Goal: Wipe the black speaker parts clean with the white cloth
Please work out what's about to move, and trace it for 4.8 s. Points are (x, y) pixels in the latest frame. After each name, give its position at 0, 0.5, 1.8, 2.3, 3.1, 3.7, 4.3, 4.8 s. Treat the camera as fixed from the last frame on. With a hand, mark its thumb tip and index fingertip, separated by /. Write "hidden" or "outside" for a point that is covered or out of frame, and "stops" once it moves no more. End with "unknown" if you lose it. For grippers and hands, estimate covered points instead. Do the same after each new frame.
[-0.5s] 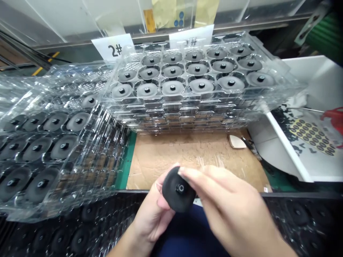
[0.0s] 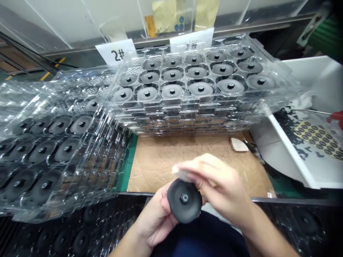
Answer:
black speaker part: (184, 200) (179, 196) (168, 193) (168, 186) (178, 196) (177, 186) (174, 186) (167, 188)
white wedge-shaped wiping pad: (181, 173) (197, 183) (198, 180) (158, 187) (175, 173) (191, 175) (198, 186) (166, 205)
left hand: (178, 199)/(191, 183) (168, 202)/(184, 175) (165, 200)/(172, 173) (171, 194)/(173, 169) (179, 198)/(185, 181) (173, 192)/(178, 170) (174, 198)/(172, 167) (169, 202)/(172, 171)
right hand: (193, 179)/(178, 175) (197, 184)/(191, 181) (199, 179)/(193, 174) (172, 202)/(156, 194) (190, 177)/(174, 174) (194, 179)/(184, 168) (197, 193)/(189, 178) (176, 205)/(161, 203)

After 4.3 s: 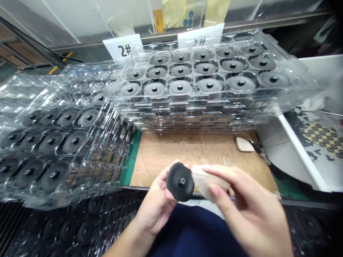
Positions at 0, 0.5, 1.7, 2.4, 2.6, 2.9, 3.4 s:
black speaker part: (181, 182) (174, 183) (173, 191) (159, 176) (159, 172) (153, 181) (175, 193)
white wedge-shaped wiping pad: (206, 182) (173, 199) (181, 163) (175, 164) (134, 178) (184, 167) (189, 171)
left hand: (181, 194)/(178, 163) (176, 196)/(178, 168) (168, 190)/(178, 170) (145, 182)/(160, 161) (152, 182)/(158, 161) (138, 194)/(152, 163) (181, 209)/(144, 160)
right hand: (205, 189)/(197, 174) (183, 200)/(169, 197) (188, 168)/(181, 163) (179, 166)/(174, 163) (161, 186)/(147, 179) (189, 166)/(184, 164) (200, 182)/(193, 177)

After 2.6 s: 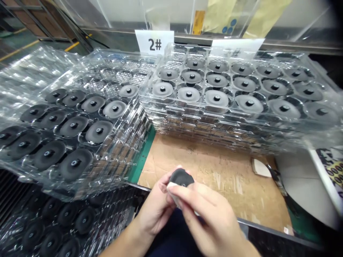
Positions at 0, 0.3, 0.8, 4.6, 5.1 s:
black speaker part: (181, 181) (179, 193) (203, 207) (108, 86) (108, 86)
white wedge-shaped wiping pad: (174, 193) (203, 178) stops
left hand: (179, 194)/(179, 169) (171, 209)/(179, 173) (212, 233)/(176, 169) unknown
right hand: (192, 203)/(179, 192) (206, 179)/(200, 175) (219, 201)/(211, 192) outside unknown

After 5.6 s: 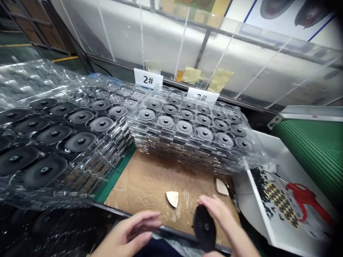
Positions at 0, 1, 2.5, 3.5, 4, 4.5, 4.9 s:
black speaker part: (204, 228) (145, 189) (181, 249) (182, 213) (172, 207) (173, 224) (165, 225)
white wedge-shaped wiping pad: (173, 198) (149, 183) (185, 202) (183, 210) (177, 212) (173, 210) (174, 212)
left hand: (152, 237)/(158, 217) (140, 188)/(149, 179) (187, 232)/(196, 225) (171, 206)/(181, 201) (174, 212)/(174, 190) (180, 213)/(186, 207) (173, 225)/(178, 210)
right hand: outside/(202, 206) (155, 189)/(153, 177) (193, 211)/(182, 207) (186, 211)/(182, 204) (177, 214)/(168, 202) (183, 228)/(170, 222) (182, 209)/(176, 202)

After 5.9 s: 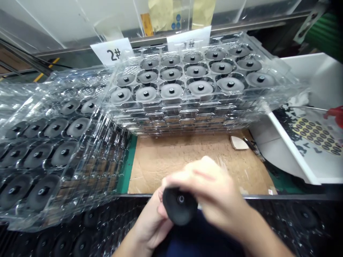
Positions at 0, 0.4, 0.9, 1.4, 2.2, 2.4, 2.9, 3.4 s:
black speaker part: (173, 193) (172, 188) (174, 193) (176, 198) (174, 192) (170, 188) (164, 177) (166, 183)
white wedge-shaped wiping pad: (168, 182) (189, 179) (165, 184) (167, 182) (170, 179) (171, 173) (198, 176) (170, 202)
right hand: (186, 187)/(170, 188) (194, 179)/(187, 176) (170, 192)/(158, 185) (186, 187)/(168, 185) (184, 191)/(168, 185) (182, 188)/(171, 174) (200, 169)/(196, 163) (171, 196)/(157, 191)

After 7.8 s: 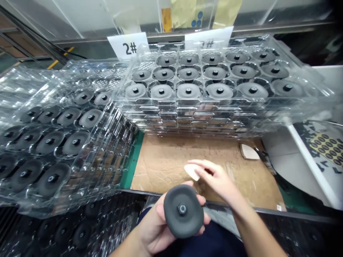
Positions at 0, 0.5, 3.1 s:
black speaker part: (183, 211) (177, 198) (144, 60)
white wedge-shaped wiping pad: (193, 171) (187, 175) (186, 174)
left hand: (175, 211)/(194, 190) (170, 225)/(161, 167) unknown
right hand: (195, 168)/(189, 164) (198, 182)/(193, 174) (195, 140)/(191, 139)

